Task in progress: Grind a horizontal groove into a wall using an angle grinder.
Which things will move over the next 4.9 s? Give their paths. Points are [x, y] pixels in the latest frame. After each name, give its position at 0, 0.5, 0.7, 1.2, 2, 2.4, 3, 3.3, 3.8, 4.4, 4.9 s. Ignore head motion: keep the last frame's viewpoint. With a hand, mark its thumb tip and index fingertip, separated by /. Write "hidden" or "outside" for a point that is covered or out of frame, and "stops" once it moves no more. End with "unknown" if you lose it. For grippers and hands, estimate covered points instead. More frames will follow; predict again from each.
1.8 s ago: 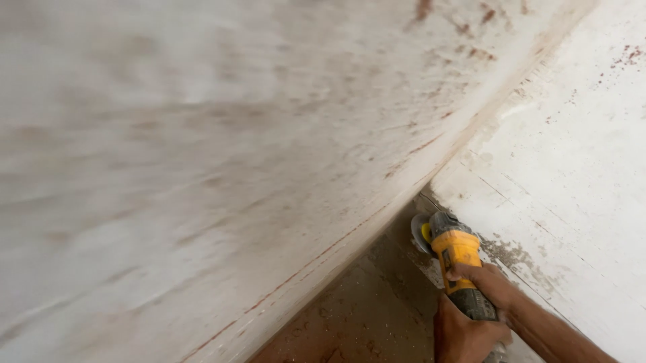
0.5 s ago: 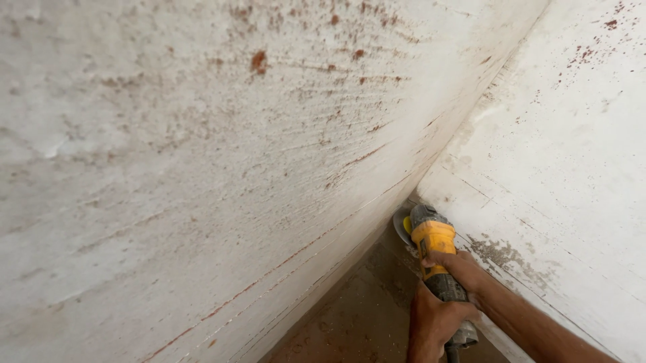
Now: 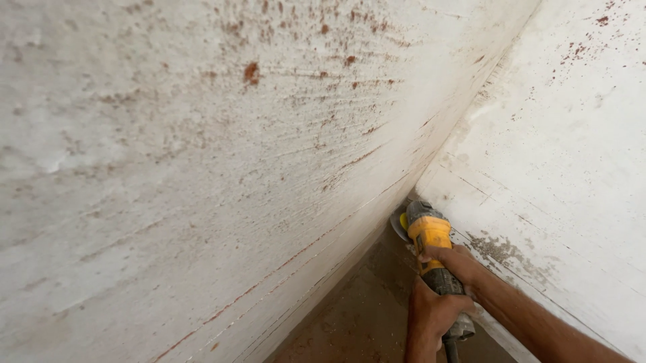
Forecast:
yellow and black angle grinder: [433, 249] [460, 261] [486, 281] outside outside outside outside outside [602, 357] [594, 349] [580, 329]
left hand: [473, 308]/[444, 277] [507, 323]/[473, 297] [541, 352]/[493, 318] outside outside outside outside outside outside outside outside
right hand: [425, 258]/[427, 262] [452, 273]/[452, 275] [477, 295]/[477, 299] outside outside outside outside outside outside [578, 355]/[567, 362] [569, 341]/[555, 347]

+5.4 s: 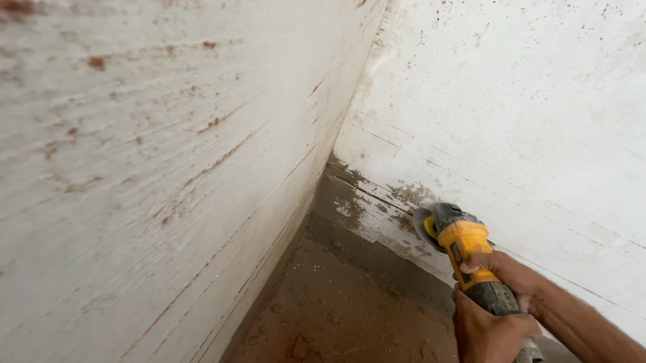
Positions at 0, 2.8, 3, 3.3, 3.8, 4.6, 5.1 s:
yellow and black angle grinder: [471, 256] [416, 224] [410, 224] [407, 221] [401, 219] [393, 218] [388, 215]
right hand: [465, 267]/[460, 277] [413, 233]/[411, 241] [408, 234]/[407, 240] [405, 230]/[405, 238] [399, 229]/[401, 235] [392, 227]/[393, 234] [389, 225]/[387, 230]

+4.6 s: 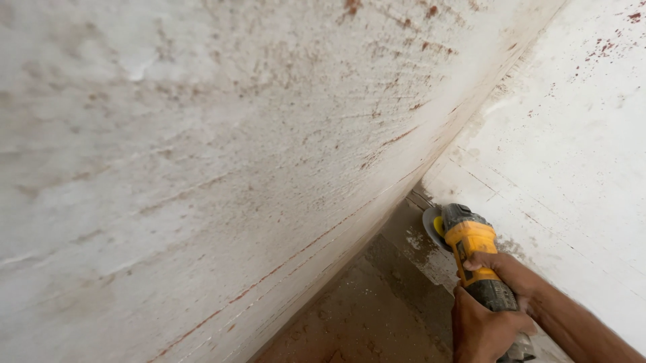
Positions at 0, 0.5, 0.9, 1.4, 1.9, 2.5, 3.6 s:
yellow and black angle grinder: [475, 256] [471, 251] [466, 249] [461, 242] [459, 239] [458, 238] outside
left hand: [528, 324]/[475, 290] [522, 316]/[467, 291] [517, 312]/[463, 284] [511, 303]/[457, 280] [509, 298]/[458, 277] [506, 299]/[457, 274] outside
right hand: [470, 265]/[466, 273] [466, 263]/[461, 267] [461, 258]/[456, 265] [454, 250]/[451, 258] [454, 248]/[449, 254] [451, 246]/[447, 251] outside

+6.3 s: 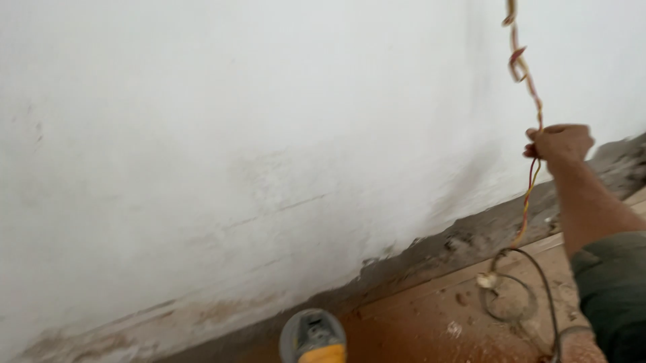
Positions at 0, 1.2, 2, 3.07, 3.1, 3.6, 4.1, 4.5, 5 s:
yellow and black angle grinder: hidden [335, 349] [349, 317] [343, 311] [343, 311] [341, 309] [335, 308] [332, 305] [331, 304]
twisted red and yellow wire: [538, 126] [398, 231] stops
right hand: [530, 131]/[537, 136] [361, 281]/[382, 299] [351, 341]/[357, 337] [347, 333]/[353, 327] [347, 332]/[353, 327] [345, 330]/[351, 328] [340, 327]/[347, 326] [340, 325]/[347, 324] [335, 323]/[344, 321]

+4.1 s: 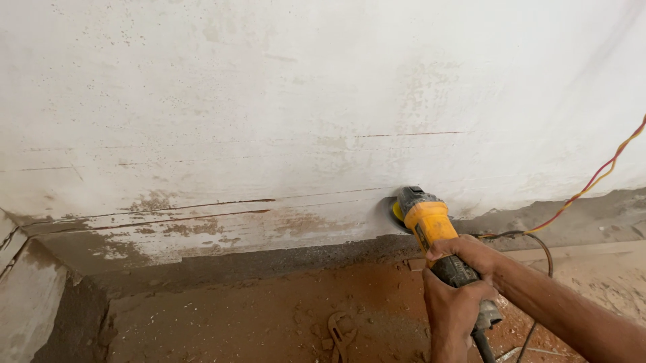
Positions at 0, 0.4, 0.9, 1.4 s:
left hand: [492, 289]/[447, 262] [489, 286]/[444, 259] [487, 277]/[446, 256] [483, 278]/[443, 256]

